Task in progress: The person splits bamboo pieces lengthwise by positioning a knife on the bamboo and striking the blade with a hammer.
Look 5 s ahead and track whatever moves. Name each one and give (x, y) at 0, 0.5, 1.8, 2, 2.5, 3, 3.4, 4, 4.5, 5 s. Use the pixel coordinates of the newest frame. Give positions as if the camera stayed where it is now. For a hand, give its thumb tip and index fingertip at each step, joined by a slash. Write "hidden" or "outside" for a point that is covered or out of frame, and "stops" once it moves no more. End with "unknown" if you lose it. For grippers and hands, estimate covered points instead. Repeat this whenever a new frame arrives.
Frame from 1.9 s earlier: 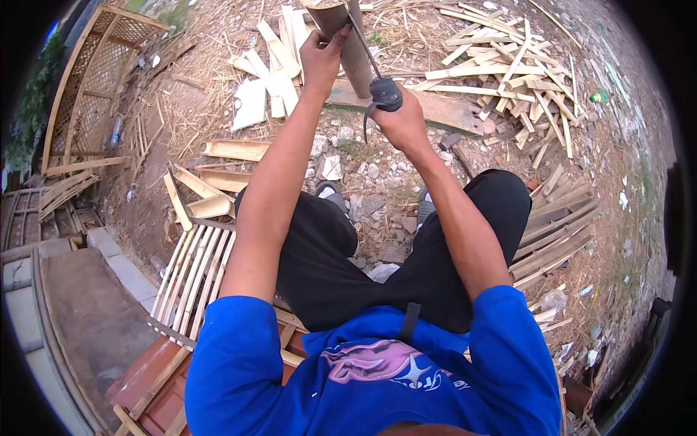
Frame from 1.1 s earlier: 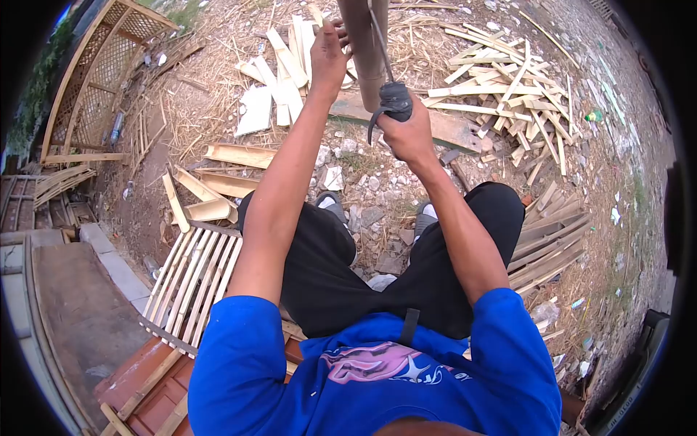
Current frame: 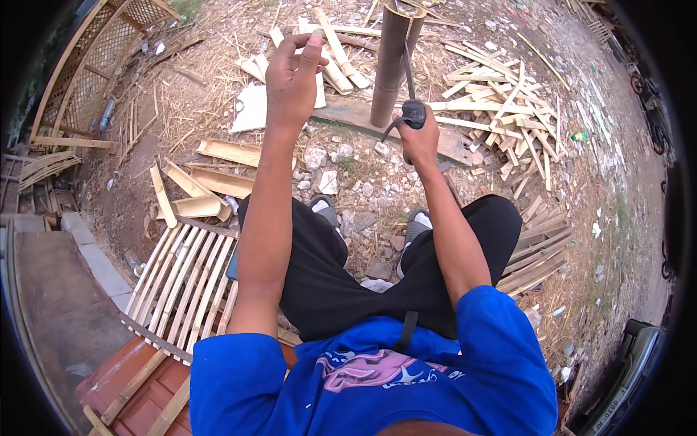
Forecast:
long knife with black handle: (411, 87) (460, 45) (390, 120) (389, 121) (387, 118) (375, 118) (381, 121) (397, 126) (431, 82) (388, 94)
thick bamboo tube: (392, 63) (388, 39) (385, 78) (392, 82) (380, 80) (373, 83) (379, 82) (392, 90) (403, 31) (385, 64)
left hand: (315, 39)/(320, 45) (312, 41)/(307, 40) (382, 59)/(376, 51) (386, 60)/(378, 52) (376, 57)/(366, 49) (366, 59)/(357, 50) (373, 63)/(365, 54) (402, 75)/(397, 63) (287, 20)/(276, 11) (368, 91)/(348, 73)
right hand: (396, 119)/(408, 109) (434, 84)/(446, 73) (384, 157)/(389, 145) (381, 151)/(389, 144) (382, 139)/(388, 141) (372, 141)/(380, 135) (374, 144)/(380, 142) (389, 152)/(393, 157) (427, 101)/(425, 122) (382, 102)/(376, 115)

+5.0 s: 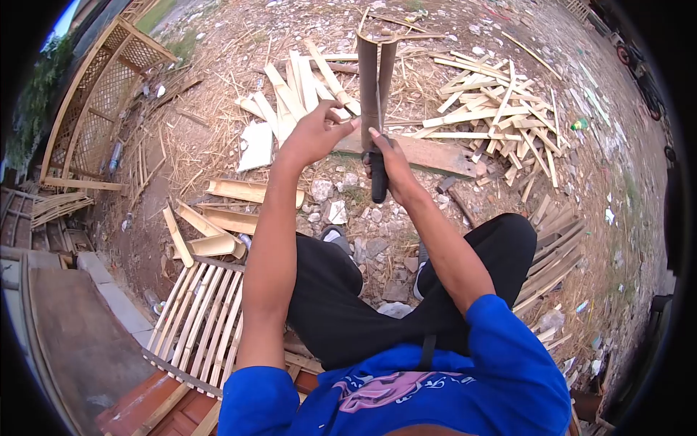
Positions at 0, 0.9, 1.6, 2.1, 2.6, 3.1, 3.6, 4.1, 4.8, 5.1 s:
long knife with black handle: (379, 122) (361, 107) (350, 116) (348, 113) (352, 111) (348, 113) (355, 110) (356, 111) (352, 121) (352, 126)
thick bamboo tube: (372, 93) (386, 92) (379, 97) (377, 99) (382, 101) (376, 102) (383, 101) (384, 100) (380, 105) (379, 108)
hammer with wooden handle: (457, 201) (457, 201) (457, 201) (457, 146) (424, 86) (443, 62) (463, 57) (440, 65) (432, 116) (447, 78)
left hand: (358, 124)/(338, 107) (350, 145)/(339, 136) (343, 149)/(334, 149) (339, 149)/(330, 148) (340, 148)/(331, 144) (334, 148)/(329, 144) (342, 142)/(335, 142) (343, 143)/(336, 142) (340, 155)/(330, 154) (339, 158)/(330, 158)
right hand: (374, 131)/(371, 144) (463, 223)/(475, 220) (459, 221)/(469, 219) (453, 163)/(461, 167) (429, 101)/(442, 107) (443, 77)/(444, 101) (444, 88)/(462, 102) (441, 100)/(450, 105) (446, 146)/(446, 144) (444, 115)/(447, 115)

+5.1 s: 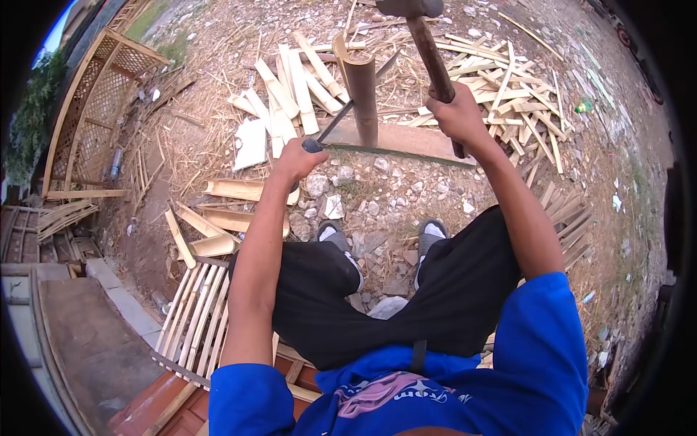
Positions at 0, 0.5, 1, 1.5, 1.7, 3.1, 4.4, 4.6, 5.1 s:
long knife with black handle: (335, 121) (339, 119) (338, 116) (336, 118) (340, 117) (344, 126) (342, 134) stops
hammer with wooden handle: (432, 63) (437, 69) (431, 109) (420, 101) (431, 70) (438, 55) (411, 123) (405, 108) (407, 113)
left hand: (323, 156)/(316, 156) (329, 154)/(320, 155) (326, 150)/(320, 152) (328, 153)/(320, 154) (330, 154)/(319, 153) (336, 160)/(326, 157) stops
right hand: (430, 105)/(434, 104) (435, 105)/(441, 107) (440, 131)/(449, 124) (418, 119)/(430, 117) (415, 87)/(425, 96) (415, 77)/(431, 84) (412, 141)/(419, 141) (400, 125)/(410, 127) (398, 134)/(408, 137)

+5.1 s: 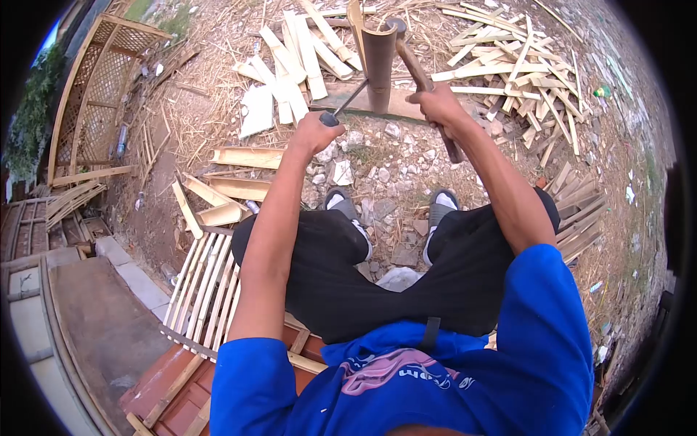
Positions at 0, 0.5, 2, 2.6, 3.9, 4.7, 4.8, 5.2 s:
long knife with black handle: (352, 97) (349, 100) (352, 104) (352, 104) (377, 113) (373, 131) stops
thick bamboo tube: (378, 68) (375, 71) (379, 70) (377, 71) (366, 54) (342, 90) (338, 89) (335, 87)
hammer with wooden handle: (419, 76) (415, 92) (440, 37) (419, 47) (443, 132) stops
left hand: (342, 129)/(330, 129) (335, 129)/(325, 128) (343, 133)/(332, 132) (344, 135)/(332, 134) (397, 146)/(387, 136) (335, 72)/(306, 60) (333, 69)/(301, 63) (335, 65)/(300, 58)
right hand: (409, 98)/(420, 102) (410, 107)/(415, 109) (419, 59)/(427, 69) (407, 73)/(411, 76) (372, 124)/(369, 134) (375, 151)/(382, 157) (376, 149)/(383, 155) (374, 149)/(385, 152)

